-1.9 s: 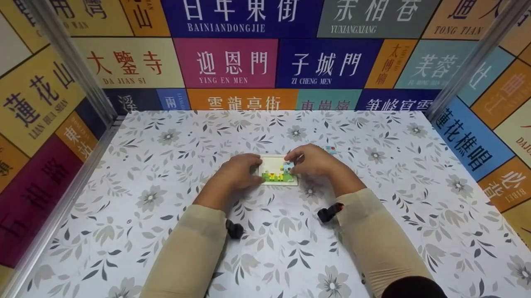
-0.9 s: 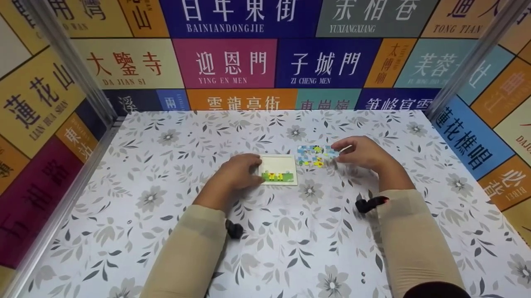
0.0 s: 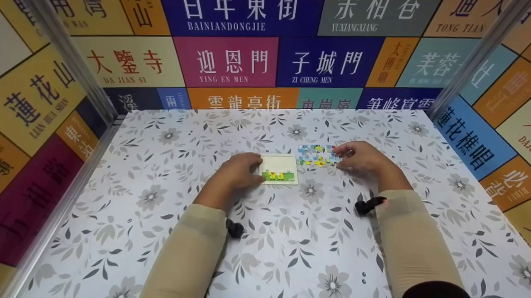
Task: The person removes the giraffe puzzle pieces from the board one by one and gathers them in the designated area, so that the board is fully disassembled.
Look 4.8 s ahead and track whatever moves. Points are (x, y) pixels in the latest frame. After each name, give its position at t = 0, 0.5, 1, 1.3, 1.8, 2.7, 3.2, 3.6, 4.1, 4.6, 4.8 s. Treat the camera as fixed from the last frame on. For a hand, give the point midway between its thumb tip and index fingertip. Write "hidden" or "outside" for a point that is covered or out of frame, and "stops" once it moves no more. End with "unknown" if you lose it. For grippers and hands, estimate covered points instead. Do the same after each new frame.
right hand: (339, 156) (338, 154) (313, 154) (294, 154) (275, 157) (275, 173) stops

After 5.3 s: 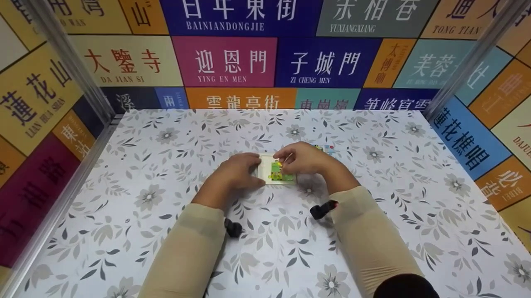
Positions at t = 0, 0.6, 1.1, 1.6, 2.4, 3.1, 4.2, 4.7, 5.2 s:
green corner puzzle piece with yellow patch: (277, 167) (303, 166) (304, 172) (304, 172) hidden hidden hidden hidden (304, 173)
yellow giraffe legs puzzle piece: (276, 177) (276, 177) (276, 177) (276, 177) (276, 177) (276, 177) (275, 175) (278, 170) (296, 163)
right hand: (284, 162) (312, 161) (312, 168) (309, 166) (287, 165) (281, 169) (283, 175) (283, 168) (303, 161)

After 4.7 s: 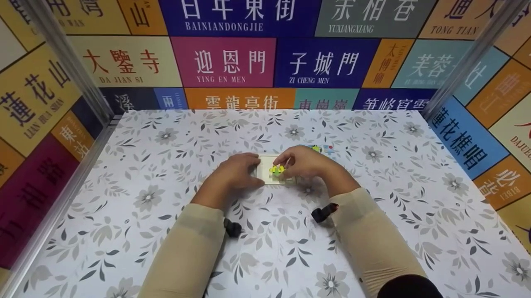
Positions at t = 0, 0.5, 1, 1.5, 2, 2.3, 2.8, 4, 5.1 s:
yellow giraffe legs puzzle piece: (277, 170) (295, 163) (315, 166) (317, 171) stops
right hand: (283, 168) (302, 161) (322, 164) (323, 169) (324, 170) (322, 168) (304, 164) (294, 171) (293, 173)

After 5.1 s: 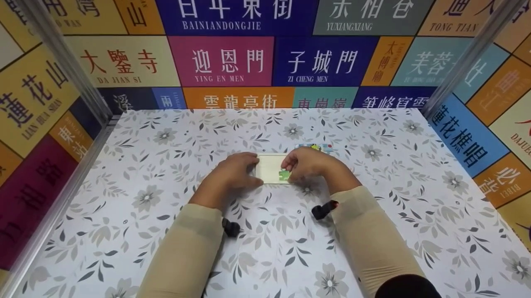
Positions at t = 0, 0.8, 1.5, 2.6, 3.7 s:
green corner puzzle piece: (285, 175) (290, 164) (330, 164) (334, 171) (334, 172)
right hand: (292, 172) (297, 160) (336, 160) (339, 168) (320, 151)

